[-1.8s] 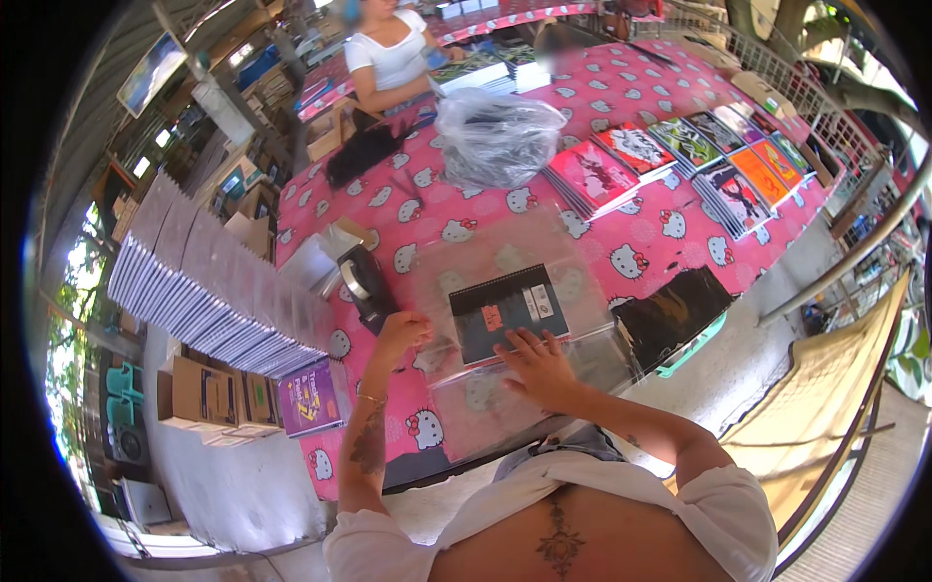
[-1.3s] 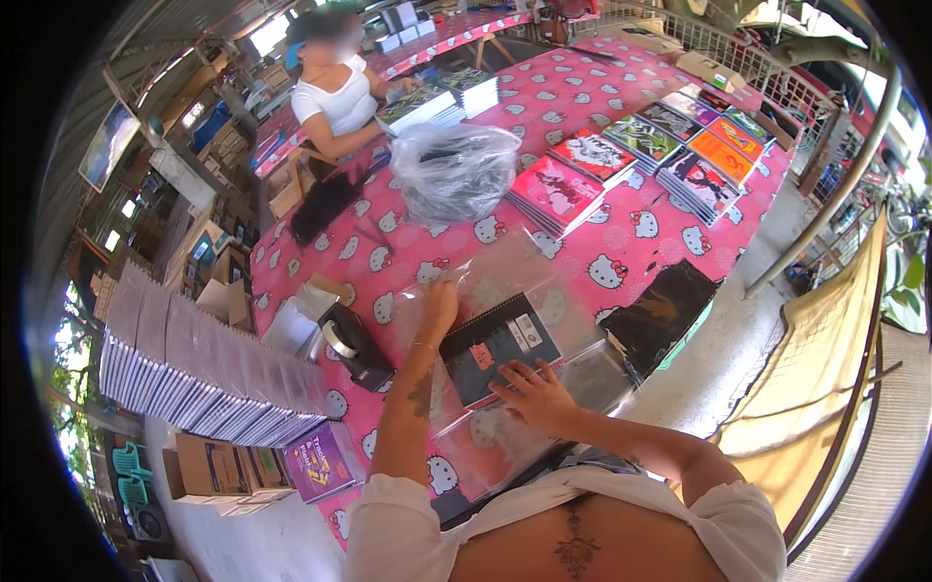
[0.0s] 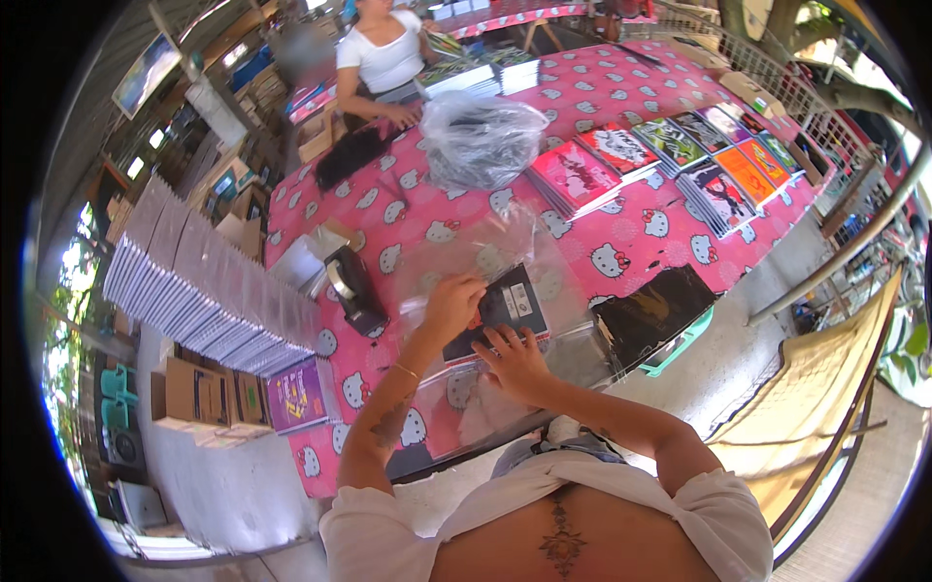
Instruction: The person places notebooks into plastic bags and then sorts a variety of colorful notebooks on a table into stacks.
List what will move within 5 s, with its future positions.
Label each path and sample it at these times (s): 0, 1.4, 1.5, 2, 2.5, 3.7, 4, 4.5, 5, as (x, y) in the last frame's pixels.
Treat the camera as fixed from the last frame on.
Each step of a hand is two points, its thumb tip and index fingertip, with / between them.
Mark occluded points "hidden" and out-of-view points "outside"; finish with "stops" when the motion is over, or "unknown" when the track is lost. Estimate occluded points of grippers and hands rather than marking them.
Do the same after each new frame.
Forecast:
stack of spiral notebooks with purple front and dark back: (495, 313) (495, 314) (491, 315) (485, 319) (486, 315) (472, 320) (462, 331) (474, 330) (479, 320)
clear plastic bag: (488, 308) (492, 317) (486, 317) (479, 321) (484, 316) (466, 307) (452, 323) (463, 320) (474, 305)
left hand: (482, 292)/(485, 283) (446, 352)/(436, 341) (380, 343)/(375, 336) (356, 334)/(360, 334) (500, 318)/(488, 322) (346, 309)/(349, 313) (355, 329)/(355, 330) (408, 306)/(407, 288) (461, 286)/(467, 277)
right hand: (490, 377)/(477, 348) (531, 354)/(523, 319) (527, 354)/(518, 319) (524, 358)/(516, 324) (524, 356)/(516, 324) (495, 308)/(491, 288) (447, 334)/(430, 300) (437, 342)/(427, 314) (517, 330)/(483, 305)

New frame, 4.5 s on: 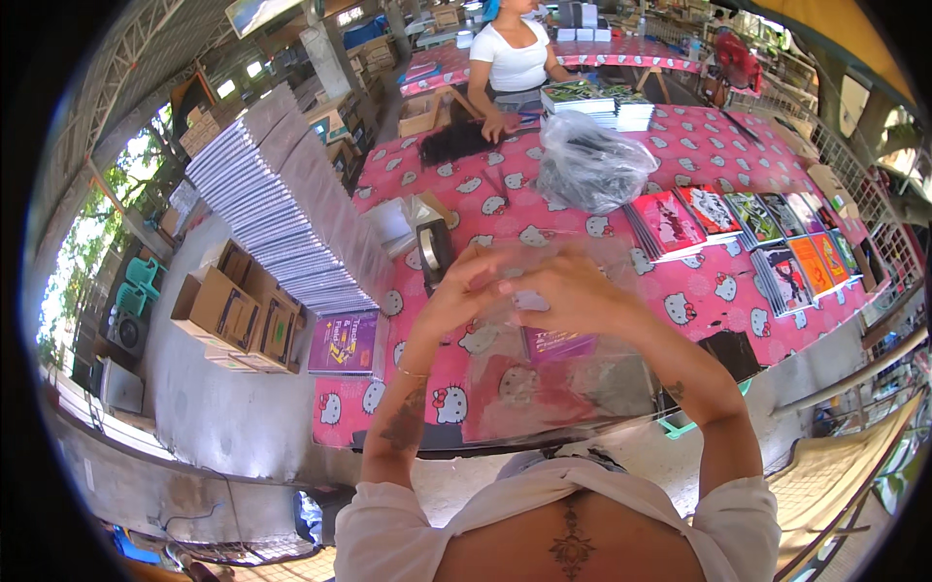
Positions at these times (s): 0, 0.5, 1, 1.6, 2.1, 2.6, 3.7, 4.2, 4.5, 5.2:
stack of spiral notebooks with purple front and dark back: (556, 326) (559, 321) (557, 314) (560, 316) (561, 316) (564, 319) (551, 323) (565, 319) (537, 327) (588, 286)
clear plastic bag: (553, 313) (560, 305) (555, 296) (558, 297) (560, 300) (561, 305) (550, 308) (566, 303) (537, 314) (586, 280)
left hand: (505, 286)/(510, 269) (554, 285)/(563, 277) (535, 270)/(525, 256) (538, 285)/(534, 251) (529, 293)/(529, 277) (535, 310)/(537, 291) (422, 294)/(423, 290) (548, 265)/(544, 258) (522, 278)/(524, 279) (572, 305)/(541, 274)
right hand: (526, 325)/(522, 298) (589, 340)/(568, 308) (568, 241)/(560, 234) (549, 250)/(541, 242) (578, 296)/(555, 257) (579, 299)/(574, 290) (560, 278)/(555, 262) (575, 279)/(565, 262) (554, 283)/(545, 258) (598, 321)/(570, 319)

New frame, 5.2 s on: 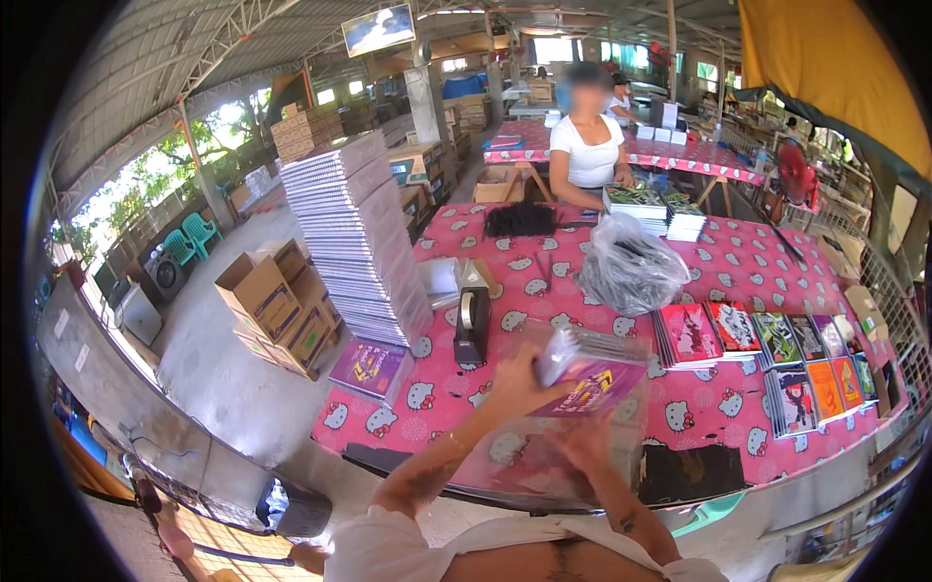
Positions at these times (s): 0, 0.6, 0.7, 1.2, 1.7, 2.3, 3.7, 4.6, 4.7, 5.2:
stack of spiral notebooks with purple front and dark back: (590, 375) (568, 399) (548, 396) (499, 405) (499, 406) (516, 402) (583, 404) (582, 410) (578, 404) (575, 403)
clear plastic bag: (590, 370) (571, 381) (554, 378) (502, 390) (504, 391) (518, 385) (587, 388) (583, 397) (580, 392) (576, 390)
left hand: (570, 388)/(552, 355) (518, 346)/(522, 339) (473, 334)/(472, 333) (459, 333)/(457, 336) (464, 350)/(460, 349) (543, 357)/(551, 348) (554, 327)/(558, 315) (557, 397)/(571, 376) (562, 392)/(573, 374) (571, 369)/(564, 349)
right hand: (595, 410)/(571, 403) (642, 362)/(639, 353) (622, 361)/(625, 348) (548, 367)/(553, 346) (540, 374)/(549, 359) (562, 396)/(567, 376) (572, 356)/(577, 342) (589, 406)/(586, 381) (589, 399)/(588, 380) (592, 385)/(591, 363)

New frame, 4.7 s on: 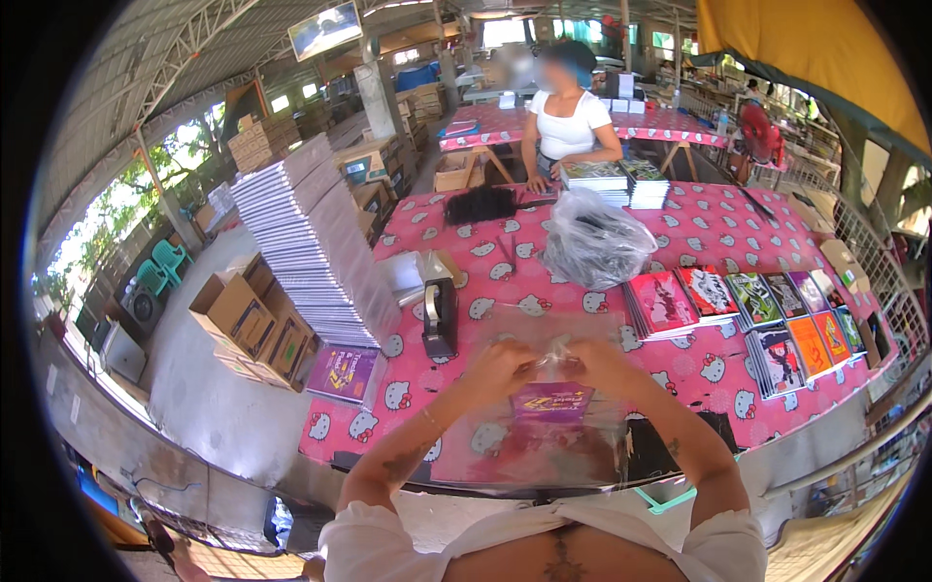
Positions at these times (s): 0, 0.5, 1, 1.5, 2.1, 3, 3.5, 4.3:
stack of spiral notebooks with purple front and dark back: (550, 390) (553, 388) (561, 387) (552, 387) (550, 386) (391, 394) (326, 367) (372, 367)
clear plastic bag: (550, 377) (553, 375) (564, 375) (555, 375) (553, 375) (391, 389) (331, 369) (376, 369)
left hand: (537, 377)/(546, 357) (545, 352)/(536, 332) (449, 319)/(441, 314) (430, 352)/(431, 353) (549, 344)/(550, 340) (371, 402)/(359, 392) (329, 378)/(314, 380) (708, 416)/(704, 395)
right hand: (566, 380)/(562, 361) (568, 366)/(564, 343) (564, 354)/(562, 339) (568, 353)/(567, 341) (566, 353)/(569, 336) (549, 388)/(553, 358) (619, 421)/(621, 408) (730, 513)/(729, 505)

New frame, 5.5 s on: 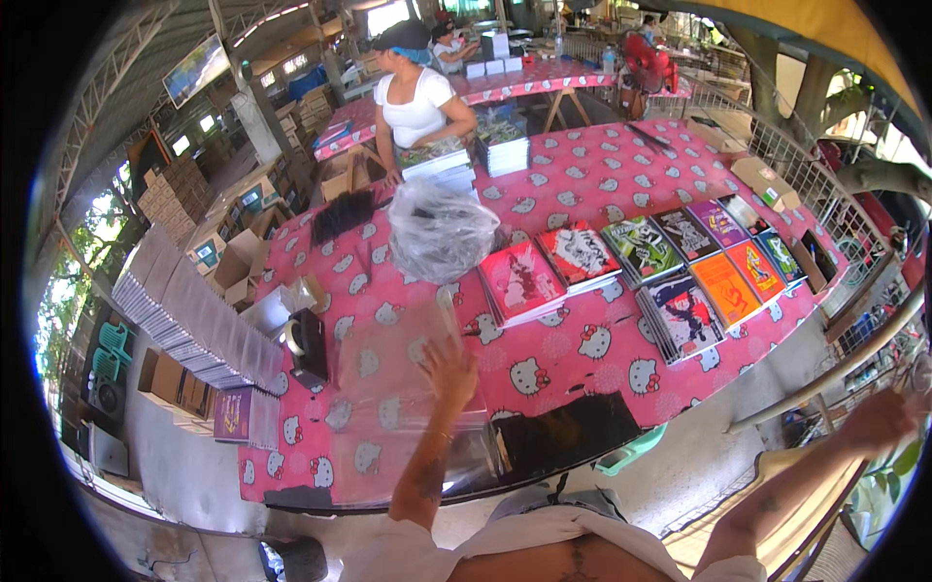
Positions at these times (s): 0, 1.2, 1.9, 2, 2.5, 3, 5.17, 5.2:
red-orange volleyball notebook: (756, 269) (789, 242) (607, 384) (608, 377) (608, 377) hidden hidden hidden
green, blue and black sports notebook: (782, 258) (786, 249) (675, 350) (675, 350) (675, 350) hidden hidden hidden
white and navy martial arts notebook: (683, 314) (683, 314) (683, 314) (683, 314) (608, 316) (586, 383) hidden hidden
orange gymnastics notebook: (725, 288) (725, 288) (725, 288) (725, 288) (739, 282) (625, 373) hidden hidden
black notebook with white print: (686, 233) (686, 233) (686, 233) (686, 233) (686, 233) (686, 233) (675, 345) (670, 350)
left hand: (472, 354)/(447, 336) (756, 249)/(761, 236) (594, 344)/(575, 340) (630, 330)/(607, 325) (544, 333)/(531, 323) (567, 367)/(539, 340) (695, 323)/(690, 287) (702, 337)/(701, 302)

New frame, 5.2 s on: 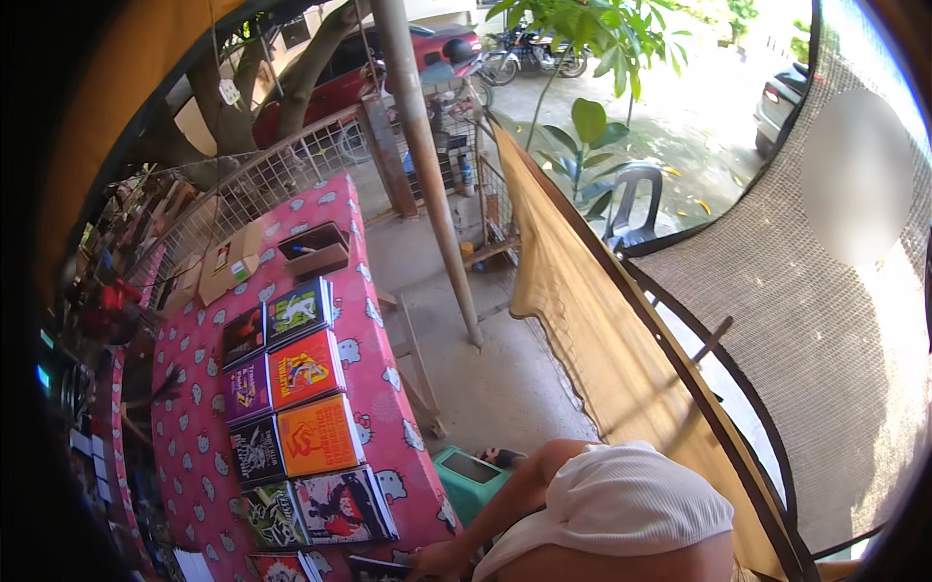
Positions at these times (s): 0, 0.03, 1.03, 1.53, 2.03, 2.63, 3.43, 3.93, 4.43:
black notebook with white print: (379, 565) (384, 569) outside (393, 581) hidden hidden hidden hidden hidden
left hand: (352, 534)/(311, 526) (369, 522)/(328, 512) outside outside outside outside (471, 575)/(463, 575) (370, 521)/(362, 516) (294, 400)/(281, 396)
right hand: outside/(381, 578) outside/(384, 577) outside/(379, 572) outside/(382, 554) outside outside outside (361, 503)/(248, 501) (240, 314)/(199, 274)

